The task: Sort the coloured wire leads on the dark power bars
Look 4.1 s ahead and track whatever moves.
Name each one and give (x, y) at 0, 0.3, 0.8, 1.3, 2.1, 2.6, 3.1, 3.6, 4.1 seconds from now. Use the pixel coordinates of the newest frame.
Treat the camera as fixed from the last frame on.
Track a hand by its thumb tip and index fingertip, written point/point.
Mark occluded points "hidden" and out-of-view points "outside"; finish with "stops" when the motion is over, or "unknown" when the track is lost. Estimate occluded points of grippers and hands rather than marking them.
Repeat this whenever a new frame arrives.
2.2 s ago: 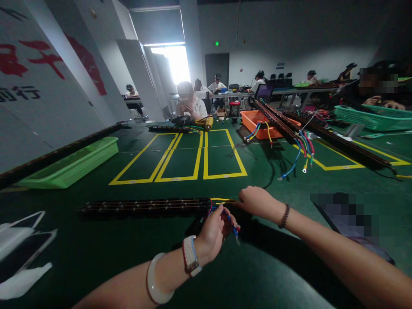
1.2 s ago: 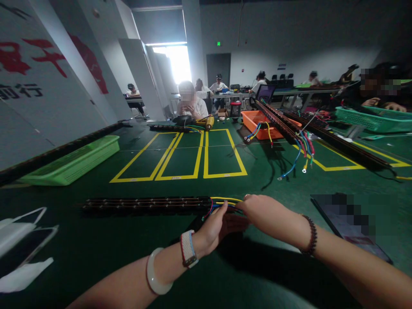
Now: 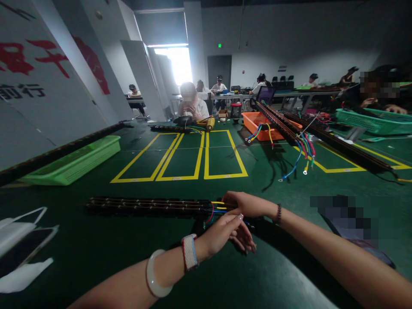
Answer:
bunch of coloured wire leads: (220, 208) (221, 208) (220, 202) (217, 205) (233, 214) (232, 212) (231, 212) (224, 206) (227, 207)
left hand: (245, 215)/(251, 237) (240, 210)/(248, 230) (229, 203)/(240, 208) (226, 203)/(229, 206) (223, 202)/(231, 202) (224, 200)/(233, 200) (222, 201)/(231, 197) (226, 203)/(234, 203) (229, 204)/(233, 207)
right hand: (226, 215)/(223, 205) (230, 212)/(227, 213) (230, 204)/(232, 207) (230, 214)/(228, 214) (229, 203)/(242, 216) (231, 210)/(235, 220) (229, 213)/(234, 218) (234, 213)/(234, 213) (238, 221)/(236, 219)

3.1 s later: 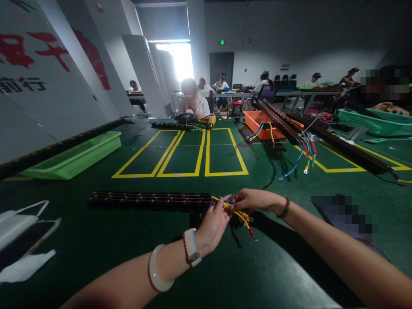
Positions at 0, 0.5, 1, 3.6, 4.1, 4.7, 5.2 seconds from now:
bunch of coloured wire leads: (232, 209) (224, 203) (227, 204) (232, 207) (232, 206) (229, 204) (229, 201)
left hand: (223, 197)/(231, 194) (227, 199)/(234, 200) (229, 200)/(233, 203) (229, 199)/(234, 205) (228, 198)/(233, 205) (229, 200)/(234, 205) (225, 197)/(235, 202)
right hand: (230, 209)/(234, 215) (234, 209)/(234, 210) (238, 218)/(237, 215) unknown

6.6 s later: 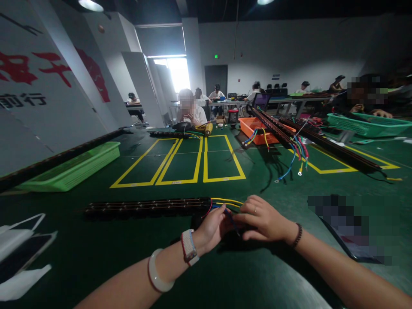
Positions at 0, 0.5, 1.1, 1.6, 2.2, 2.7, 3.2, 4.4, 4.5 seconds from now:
bunch of coloured wire leads: (227, 207) (226, 205) (225, 204) (228, 205) (221, 206) (217, 204) (217, 206) (227, 210) (226, 208)
left hand: (226, 206)/(231, 213) (226, 201)/(237, 212) (237, 209)/(242, 225) (238, 211)/(243, 228) (234, 208)/(242, 221) (225, 202)/(227, 205) unknown
right hand: (241, 240)/(232, 220) (243, 214)/(235, 211) (239, 215)/(236, 217) (239, 196)/(236, 193) (229, 208)/(230, 211) (227, 212)/(227, 214) (228, 213)/(231, 213) (225, 213)/(230, 219) (227, 213)/(229, 217)

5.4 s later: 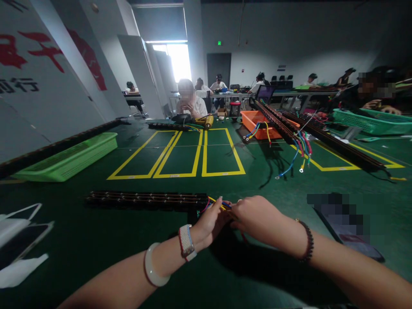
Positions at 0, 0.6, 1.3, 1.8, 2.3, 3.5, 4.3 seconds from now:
right hand: (233, 222)/(238, 215) (243, 193)/(245, 195) (237, 193)/(239, 192) (238, 239)/(229, 212) (238, 211)/(235, 212) (238, 201)/(234, 205) (242, 200)/(236, 203)

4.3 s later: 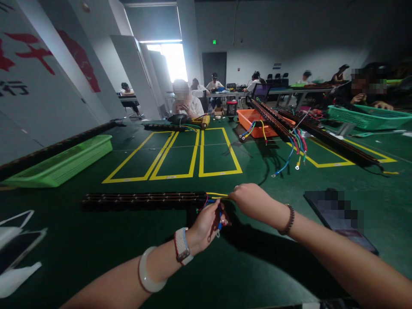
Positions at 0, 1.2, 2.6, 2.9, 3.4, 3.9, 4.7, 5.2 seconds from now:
right hand: (238, 199)/(233, 202) (224, 233)/(228, 215) (243, 199)/(241, 203) (244, 205)/(243, 208) (249, 190)/(248, 193) (227, 190)/(226, 195) (222, 206)/(222, 207) (223, 200)/(229, 201)

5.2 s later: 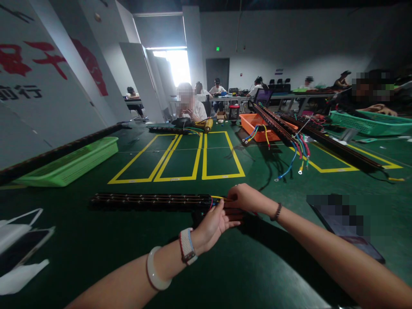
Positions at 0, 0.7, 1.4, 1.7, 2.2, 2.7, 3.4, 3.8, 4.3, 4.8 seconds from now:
bunch of coloured wire leads: (219, 201) (216, 203) (228, 211) (225, 208) (221, 205) (228, 212) (229, 212) (226, 208) (223, 206) (223, 206)
left hand: (225, 200)/(235, 204) (226, 201)/(224, 206) (223, 199)/(233, 199) (222, 199)/(233, 197) (225, 200)/(234, 202) (223, 198)/(234, 199) (225, 199)/(236, 199) (215, 194)/(232, 197) (224, 198)/(235, 198) (226, 200)/(235, 201)
right hand: (227, 203)/(232, 204) (225, 215)/(224, 212) (227, 208)/(230, 221) (225, 215)/(228, 220) (234, 214)/(229, 208) (228, 208)/(229, 220) (230, 208)/(226, 219) (228, 215)/(228, 219) (230, 214)/(223, 206) (235, 214)/(229, 208)

